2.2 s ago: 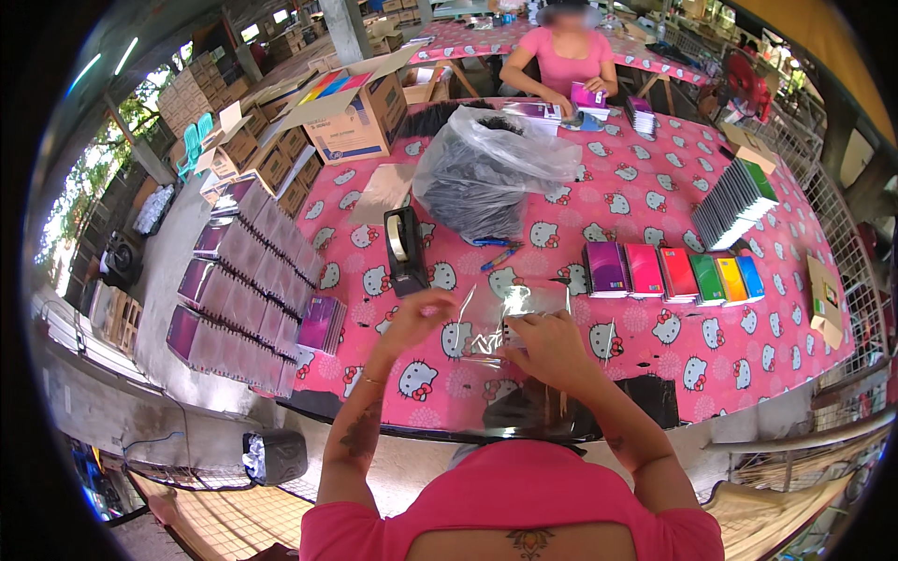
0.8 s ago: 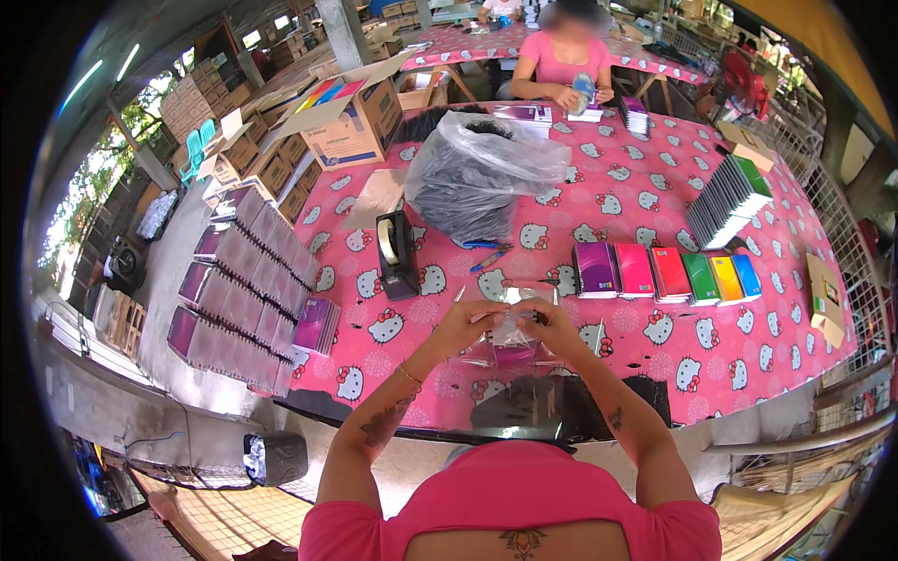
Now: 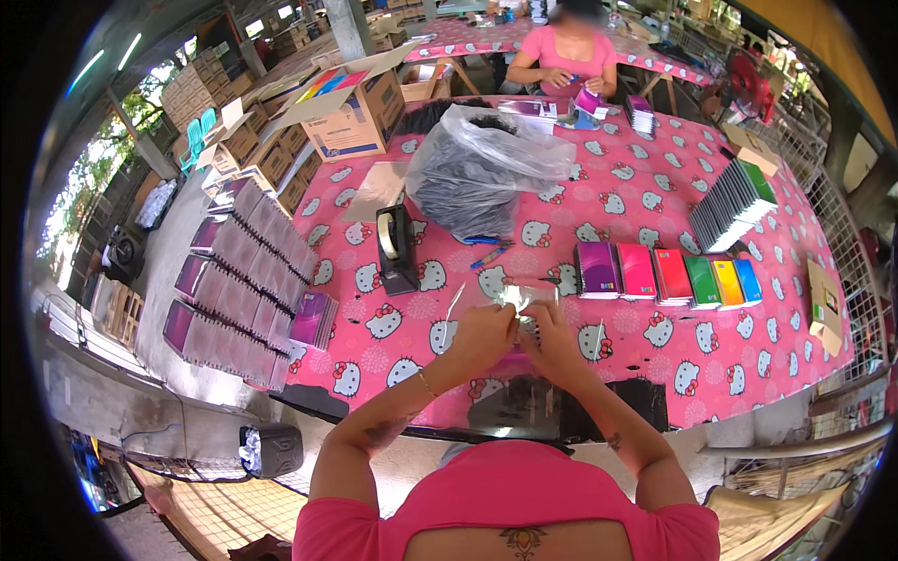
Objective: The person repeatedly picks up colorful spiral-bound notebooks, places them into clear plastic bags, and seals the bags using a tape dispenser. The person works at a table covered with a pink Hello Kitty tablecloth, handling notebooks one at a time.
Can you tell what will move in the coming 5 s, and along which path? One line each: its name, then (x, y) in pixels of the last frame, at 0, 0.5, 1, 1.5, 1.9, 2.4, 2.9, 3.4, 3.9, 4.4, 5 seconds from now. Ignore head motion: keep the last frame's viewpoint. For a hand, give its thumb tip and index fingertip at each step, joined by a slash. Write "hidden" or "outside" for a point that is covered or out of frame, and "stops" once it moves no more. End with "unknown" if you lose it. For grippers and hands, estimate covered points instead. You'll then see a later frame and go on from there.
plastic-wrapped notebook bundle with purple cover: (516, 337) (513, 330) (513, 333) (513, 327) (445, 325) (304, 294) (303, 307) stops
blue spiral notebook: (748, 280) (748, 280) (748, 280) (748, 280) (748, 280) (748, 280) (748, 280) (753, 317) (734, 353) stops
green spiral notebook: (703, 280) (703, 280) (703, 280) (703, 280) (703, 280) (703, 280) (703, 280) (711, 277) (667, 350) hidden hidden
red spiral notebook: (671, 275) (671, 275) (671, 275) (671, 275) (671, 275) (671, 275) (671, 275) (671, 275) (676, 270) (682, 349) hidden
pink spiral notebook: (636, 271) (636, 271) (636, 271) (636, 271) (636, 271) (636, 271) (636, 271) (636, 271) (638, 263) (677, 347) (651, 358)
yellow spiral notebook: (728, 282) (728, 282) (728, 282) (728, 282) (728, 282) (728, 282) (728, 282) (728, 282) (728, 282) (728, 282) (694, 347)
green spiral notebook: hidden hidden hidden hidden hidden hidden hidden hidden (710, 279) (710, 279) (690, 334)
left hand: (517, 326)/(510, 314) (387, 264)/(382, 262) (417, 281)/(411, 280) (506, 296)/(506, 300) (438, 336)/(417, 298) (316, 306)/(291, 290) (591, 320)/(598, 290) (702, 294)/(709, 285) (638, 297)/(644, 279) (671, 364)/(679, 349) (700, 300)/(698, 291)
right hand: (524, 336)/(528, 311) (520, 323)/(529, 299) (524, 322)/(532, 300) (526, 321)/(538, 295) (505, 371)/(516, 328) (473, 395)/(486, 349) (698, 308)/(710, 281) (735, 346)/(738, 336) (683, 305)/(681, 284) (714, 338)/(717, 318) (687, 363)/(689, 352)

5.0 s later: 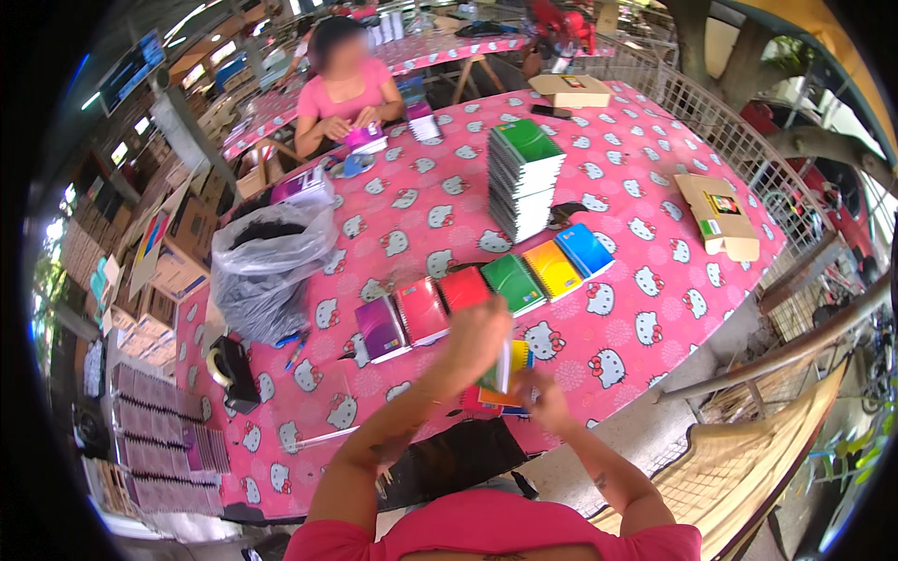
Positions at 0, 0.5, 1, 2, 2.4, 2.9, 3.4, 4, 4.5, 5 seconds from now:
stack of assorted spiral notebooks: hidden hidden hidden hidden hidden hidden (475, 400) (340, 455) (333, 462) (335, 461)
blue spiral notebook: (584, 250) (583, 249) (606, 265) (505, 394) (504, 395) hidden hidden hidden hidden hidden
pink spiral notebook: (421, 310) (422, 307) (465, 316) (495, 381) (495, 381) hidden hidden hidden hidden hidden
purple spiral notebook: (380, 327) (380, 327) (380, 325) (380, 320) (379, 320) (503, 379) (477, 393) hidden hidden hidden
left hand: (504, 317)/(498, 308) (439, 328)/(436, 311) (430, 312)/(439, 305) (407, 347)/(405, 333) (407, 344)/(404, 333) (518, 418)/(518, 403) (433, 423)/(432, 395) (358, 474)/(330, 437) (353, 483)/(324, 436) (345, 478)/(321, 434)
right hand: (530, 382)/(524, 372) (590, 270)/(594, 248) (611, 271)/(614, 257) (517, 384)/(540, 360) (521, 386)/(536, 367) (531, 373)/(539, 363) (481, 387)/(475, 377) (350, 477)/(358, 422) (348, 482)/(355, 424) (353, 475)/(349, 435)

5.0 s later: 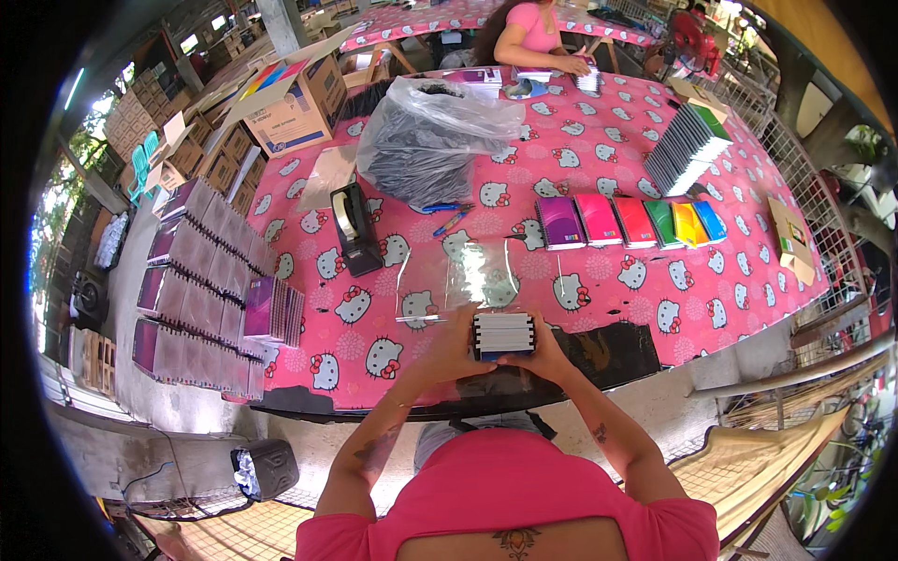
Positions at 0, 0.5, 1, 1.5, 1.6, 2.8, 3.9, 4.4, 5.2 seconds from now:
stack of assorted spiral notebooks: (504, 335) (496, 329) (456, 310) stops
clear plastic wrapping sheet: (460, 285) (460, 285) (460, 285) (439, 312) (438, 318) (438, 323) (463, 281) (454, 279) (426, 282)
left hand: (502, 359)/(484, 306) (497, 322)/(464, 305) (438, 296)/(420, 318) (424, 357)/(415, 349) (427, 379)/(424, 370) (429, 373)/(424, 364) (445, 253)/(446, 246) (446, 299)/(449, 287) (450, 325)/(447, 303)
right hand: (499, 361)/(512, 313) (519, 341)/(534, 295) (487, 309)/(492, 301) (498, 360)/(496, 349) (498, 371)/(496, 363) (490, 367)/(487, 355) (452, 354)/(444, 324) (451, 355)/(444, 325) (477, 329)/(466, 308)

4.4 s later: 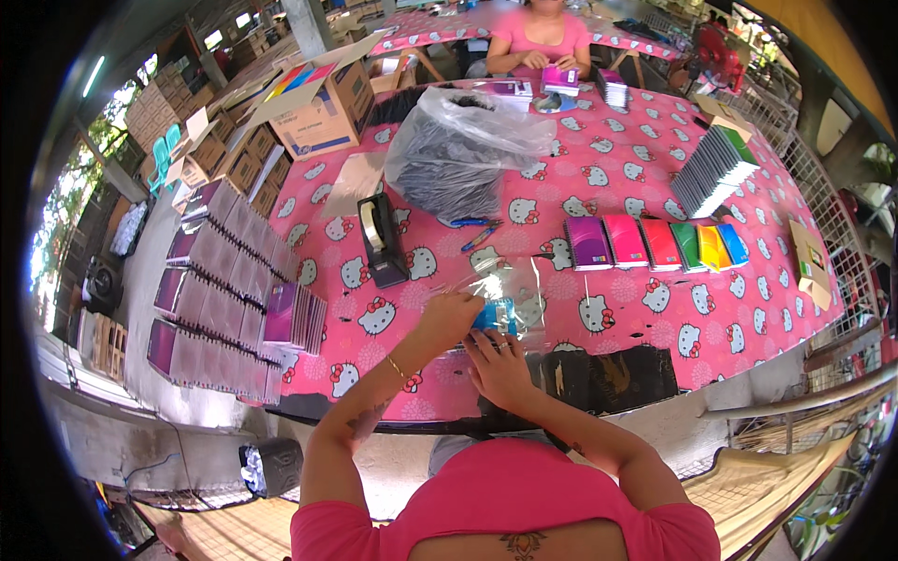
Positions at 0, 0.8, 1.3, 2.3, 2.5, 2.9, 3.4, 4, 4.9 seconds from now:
clear plastic wrapping sheet: (492, 309) (465, 310) (459, 312) (503, 305) (501, 313) (497, 313) (474, 303) (461, 315) (496, 310)
left hand: (473, 317)/(476, 305) (476, 342)/(473, 321) (380, 258)/(382, 261) (476, 345)/(454, 347) (497, 353)/(492, 333) (441, 323)/(435, 305) (380, 266)/(383, 268) (449, 318)/(450, 299) (470, 293)/(450, 263)
right hand: (475, 372)/(470, 343) (502, 348)/(492, 327) (500, 351)/(495, 332) (487, 349)/(484, 322) (476, 299)/(479, 290) (522, 264)/(513, 271) (468, 333)/(468, 314) (462, 337)/(455, 316) (496, 285)/(484, 269)

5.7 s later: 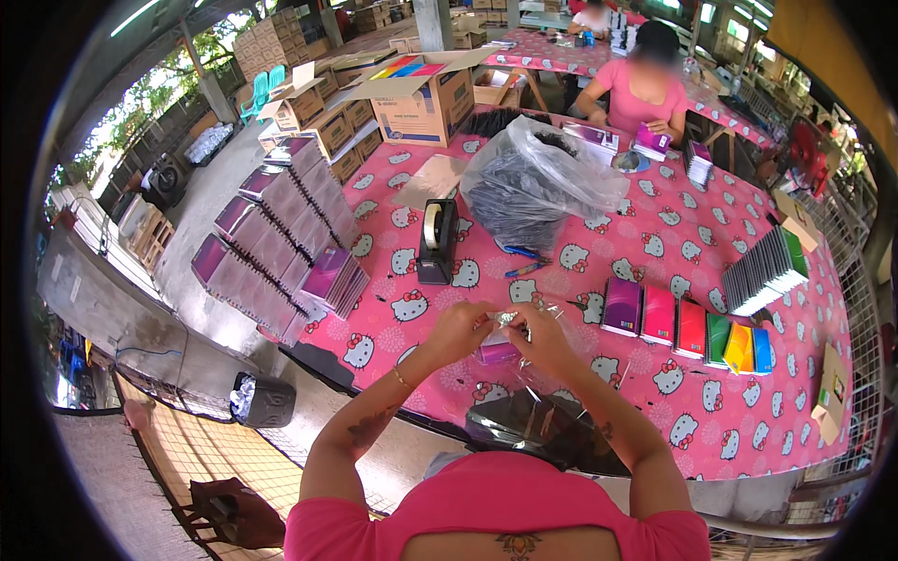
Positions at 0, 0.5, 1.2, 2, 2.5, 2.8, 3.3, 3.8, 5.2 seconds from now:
stack of assorted spiral notebooks: (500, 338) (493, 338) (502, 342) (515, 326) (518, 346) (518, 340) (516, 340) (511, 338) (523, 348)
clear plastic wrapping sheet: (505, 330) (495, 332) (506, 334) (518, 324) (524, 334) (523, 332) (517, 331) (511, 332) (528, 337)
left hand: (490, 333)/(494, 312) (429, 255)/(423, 254) (496, 323)/(489, 310) (508, 343)/(486, 306) (518, 346)/(509, 317) (465, 293)/(470, 284) (426, 277)/(429, 278) (498, 325)/(511, 316) (505, 357)/(514, 337)
right hand: (506, 340)/(506, 316) (507, 324)/(517, 298) (506, 329)/(513, 306) (528, 350)/(513, 342) (518, 346)/(532, 322) (550, 324)/(548, 312) (489, 355)/(496, 332) (484, 348)/(501, 328) (526, 360)/(531, 335)

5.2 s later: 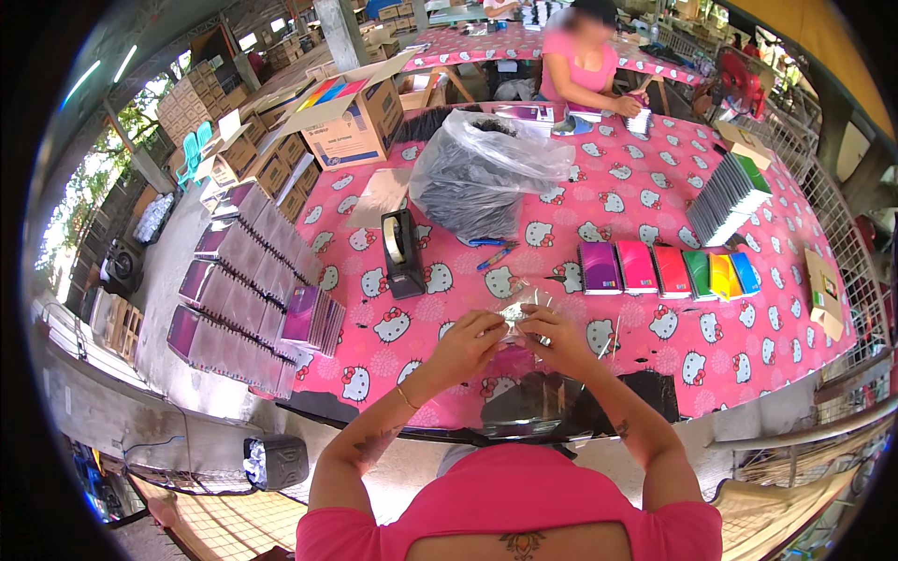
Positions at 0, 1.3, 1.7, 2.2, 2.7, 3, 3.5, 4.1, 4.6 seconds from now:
stack of assorted spiral notebooks: (516, 334) (512, 331) (510, 331) (430, 330) (300, 296) (309, 310) stops
clear plastic wrapping sheet: (518, 321) (512, 324) (510, 324) (428, 328) (300, 296) (309, 310) stops
blue spiral notebook: (745, 272) (745, 272) (745, 272) (745, 272) (745, 272) (745, 272) (749, 275) (701, 364) (701, 364)
yellow spiral notebook: (723, 276) (723, 276) (723, 276) (723, 276) (723, 276) (723, 276) (729, 271) (702, 345) (698, 360)
green spiral notebook: (699, 273) (699, 273) (699, 273) (699, 273) (699, 273) (699, 273) (699, 273) (699, 273) (707, 346)
red spiral notebook: (671, 271) (671, 271) (671, 271) (671, 271) (671, 271) (671, 271) (671, 271) (671, 271) (710, 322)
left hand: (501, 347)/(505, 326) (459, 293)/(452, 291) (507, 303)/(507, 312) (429, 343)/(400, 310) (311, 315)/(286, 291) (406, 281)/(398, 267) (712, 305)/(720, 289) (685, 342)/(695, 325) (682, 353)/(702, 340)
right hand: (522, 344)/(520, 319) (522, 320)/(526, 300) (523, 318)/(526, 296) (506, 376)/(512, 338) (513, 363)/(514, 345) (652, 320)/(660, 310) (740, 308)/(742, 289) (714, 313)/(714, 293) (721, 348)/(716, 336)

